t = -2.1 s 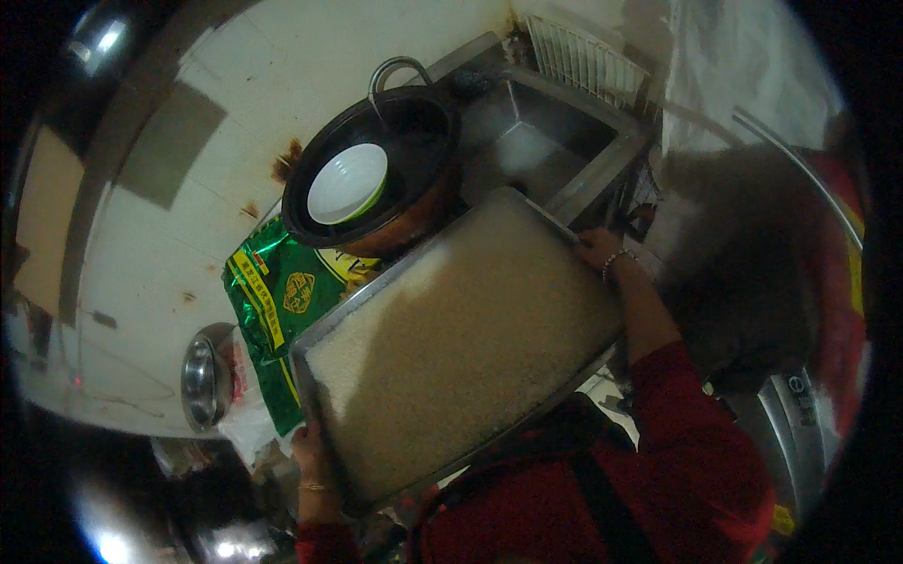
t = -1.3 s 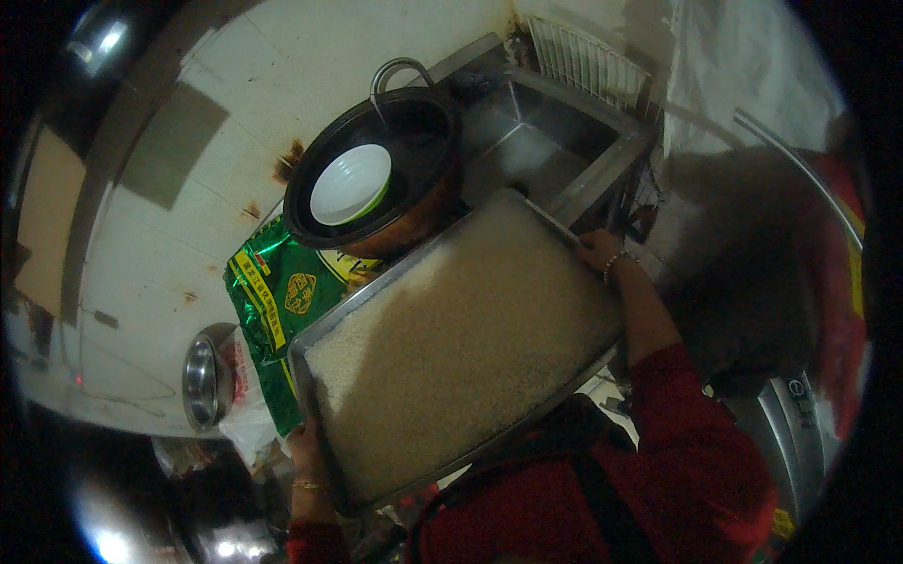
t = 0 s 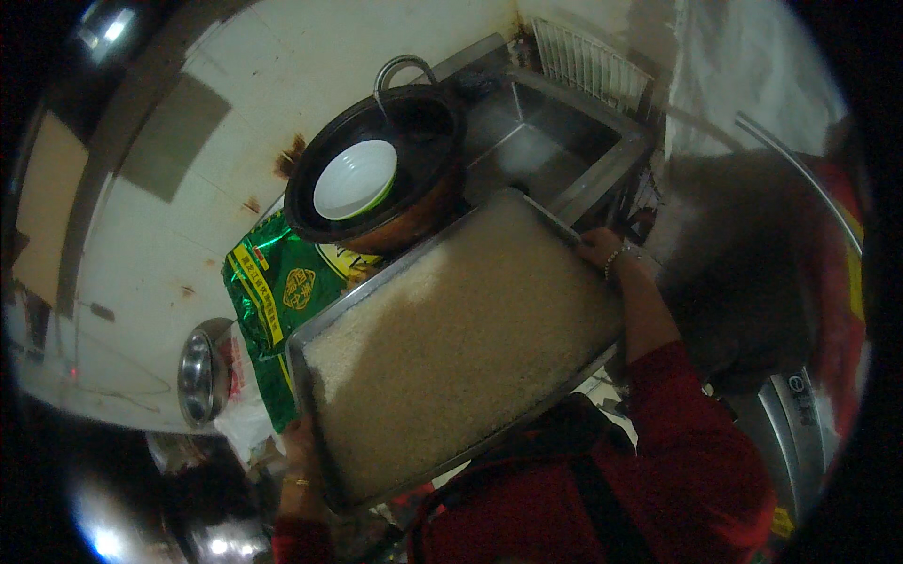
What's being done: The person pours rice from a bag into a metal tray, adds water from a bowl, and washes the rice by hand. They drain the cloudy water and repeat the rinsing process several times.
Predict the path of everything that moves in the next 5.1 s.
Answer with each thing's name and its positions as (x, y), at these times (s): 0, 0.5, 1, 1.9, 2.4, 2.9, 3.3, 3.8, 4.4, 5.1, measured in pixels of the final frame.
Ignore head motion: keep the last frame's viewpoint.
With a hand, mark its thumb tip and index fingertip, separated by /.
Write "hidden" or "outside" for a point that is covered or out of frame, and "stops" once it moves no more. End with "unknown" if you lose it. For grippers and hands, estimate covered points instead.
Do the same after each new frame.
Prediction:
rectangular metal tray of rice: (456, 348) (457, 350) (458, 348) (409, 388) (362, 372) (358, 360) (334, 372) stops
white bowl with green outside: (356, 179) (356, 179) (356, 179) (356, 179) (356, 179) (355, 183) (388, 169) (412, 157) (413, 154) (389, 140)
left hand: (313, 416)/(312, 424) (305, 413)/(309, 422) (309, 417)/(308, 425) (284, 468)/(291, 477) (263, 450)/(268, 459) (257, 436)/(255, 442) (259, 440)/(249, 436) (211, 489)/(241, 464) (199, 493)/(187, 476) (272, 420)/(284, 401)
right hand: (578, 250)/(581, 242) (576, 250)/(580, 245) (579, 250)/(585, 248) (514, 302)/(517, 301) (405, 285)/(417, 279) (390, 168)/(401, 157) (430, 160)/(440, 152) (429, 120)/(435, 119) (453, 141)/(457, 141) (432, 125)/(436, 126)

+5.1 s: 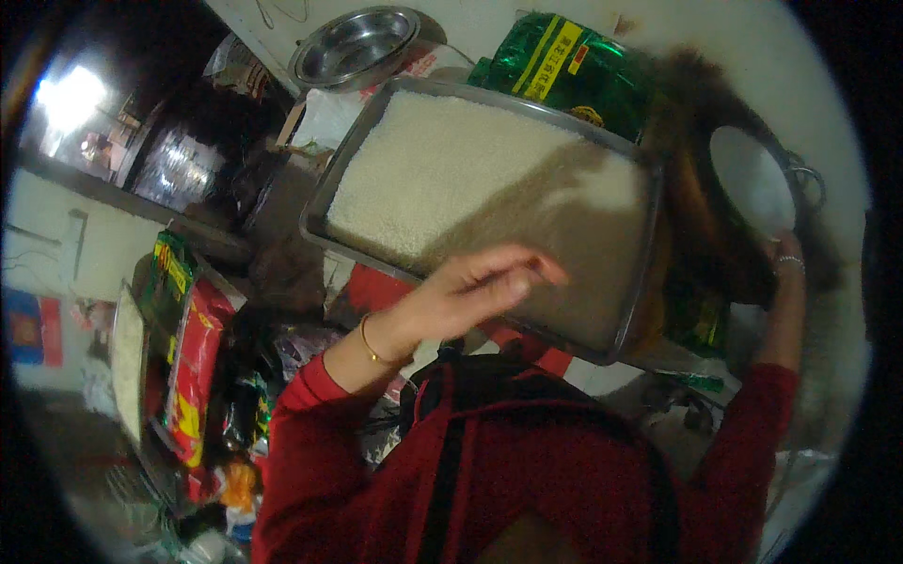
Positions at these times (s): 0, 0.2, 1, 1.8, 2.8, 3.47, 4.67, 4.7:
white bowl with green outside: (752, 183) (778, 171) (516, 174) (563, 203) (664, 193) (779, 167) stops
left hand: (527, 297)/(549, 280) (460, 221)/(452, 186) (442, 159)/(438, 126) (485, 190)/(489, 152) (568, 250)/(567, 206) (560, 232)/(557, 188) (451, 150)/(431, 127) (450, 149)/(430, 126)
right hand: (775, 232)/(773, 233) (800, 225)/(798, 227) (572, 202)/(569, 201) (617, 223)/(625, 226) (725, 201)/(734, 191) (814, 208)/(831, 190) (805, 231)/(801, 235) (808, 229)/(805, 233)

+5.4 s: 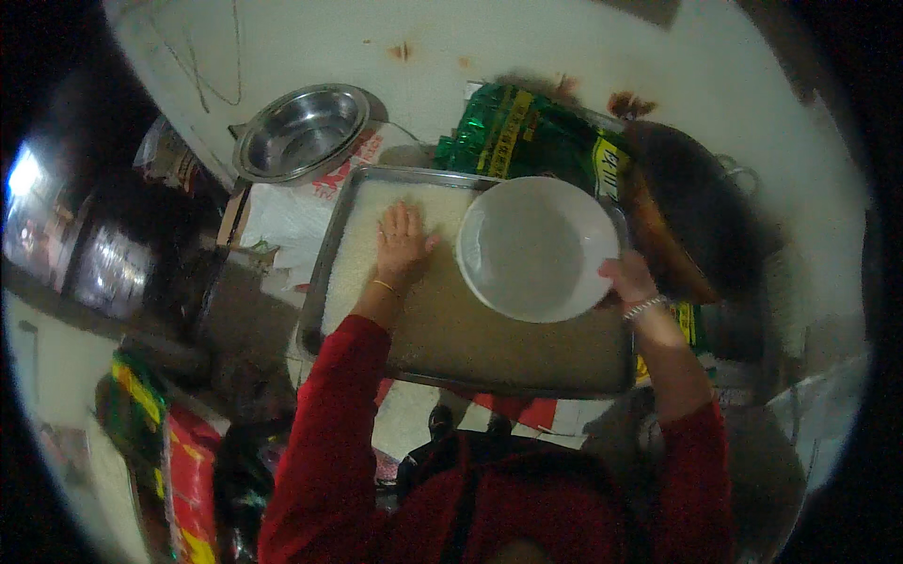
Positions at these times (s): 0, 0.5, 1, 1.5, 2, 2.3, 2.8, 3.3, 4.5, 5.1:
white bowl with green outside: (539, 250) (530, 243) (552, 215) (584, 207) (707, 193) (699, 220) stops
left hand: (429, 239)/(411, 208) (456, 272)/(456, 234) (480, 270)/(464, 236) (499, 274)/(483, 241) (528, 304)/(522, 265) (562, 318)/(563, 280) (528, 295)/(521, 256) (437, 245)/(414, 215) (446, 262)/(443, 225) (397, 300)/(375, 260)
right hand: (602, 266)/(599, 260) (587, 243)/(582, 235) (605, 210)/(610, 208) (640, 214)/(642, 215) (730, 222)/(723, 225) (716, 231)/(714, 238) (584, 263)/(591, 234) (550, 263)/(556, 234) (524, 253)/(527, 222) (502, 287)/(507, 250)

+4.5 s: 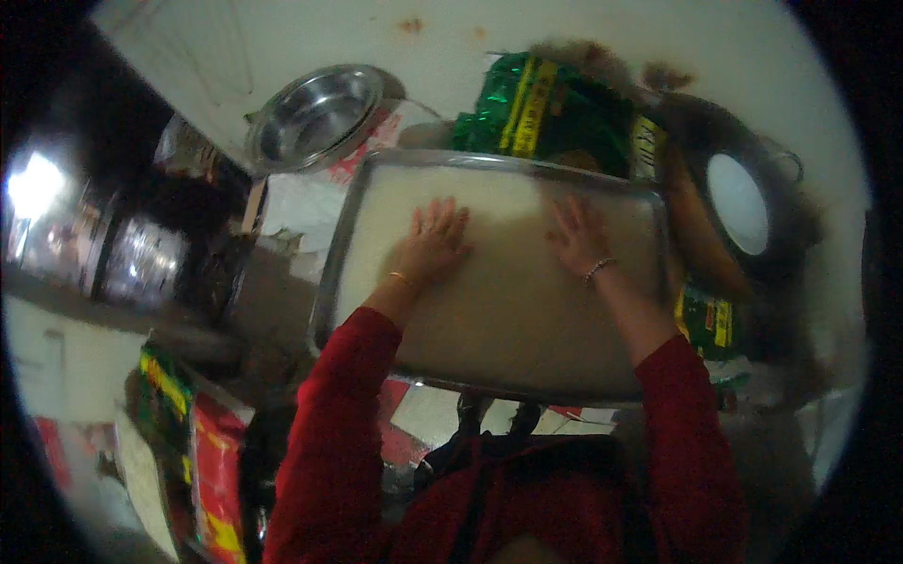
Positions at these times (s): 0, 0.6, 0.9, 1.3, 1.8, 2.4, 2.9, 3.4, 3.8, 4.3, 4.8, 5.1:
white bowl with green outside: (736, 204) (736, 204) (736, 204) (736, 204) (736, 204) (736, 204) (722, 201) (726, 193) (726, 196) (742, 199) (722, 153) (599, 183)
left hand: (468, 251)/(464, 211) (415, 292)/(391, 252) (420, 305)/(401, 264) (452, 299)/(444, 254) (544, 257)/(541, 217) (538, 300)/(537, 254) (436, 301)/(402, 264) (416, 260)/(407, 263) (409, 297)/(371, 269) (490, 292)/(467, 249) (530, 285)/(511, 242) (536, 257)/(516, 218)
right hand: (553, 240)/(557, 206) (528, 278)/(534, 238) (513, 318)/(513, 278) (544, 300)/(550, 262) (584, 254)/(597, 223) (615, 280)/(610, 268) (745, 222)/(753, 209) (737, 244)/(745, 240) (735, 236)/(742, 238) (766, 227)/(766, 232) (775, 188)/(776, 193) (674, 163)/(679, 148)

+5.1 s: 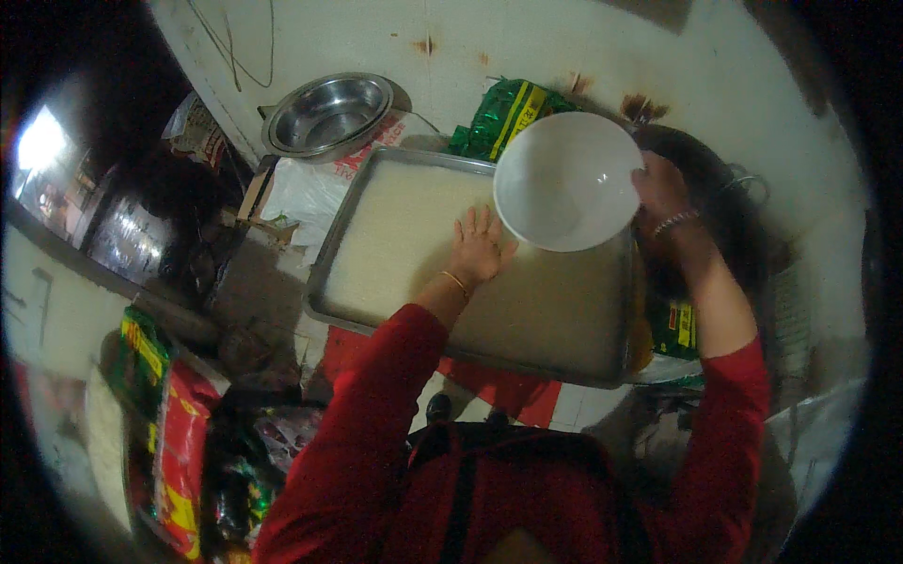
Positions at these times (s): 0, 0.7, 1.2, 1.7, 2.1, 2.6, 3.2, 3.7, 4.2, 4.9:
white bowl with green outside: (569, 182) (586, 119) (733, 217) (705, 236) (729, 219) (711, 174) (595, 177) (627, 161) (726, 209) (725, 225)
left hand: (513, 248)/(498, 214) (499, 228)/(487, 196) (503, 267)/(495, 228) (478, 279)/(458, 239) (459, 268)/(440, 229) (452, 268)/(431, 229) (531, 233)/(529, 201) (493, 225)/(484, 227) (417, 235)/(390, 210) (438, 287)/(413, 251)
right hand: (634, 169)/(640, 159) (655, 122)/(662, 89) (767, 218)/(773, 207) (740, 244)/(742, 243) (760, 251)/(767, 252) (758, 216)/(759, 211) (658, 161)/(663, 161) (692, 174)/(692, 184) (758, 240)/(763, 241) (758, 254)/(765, 249)

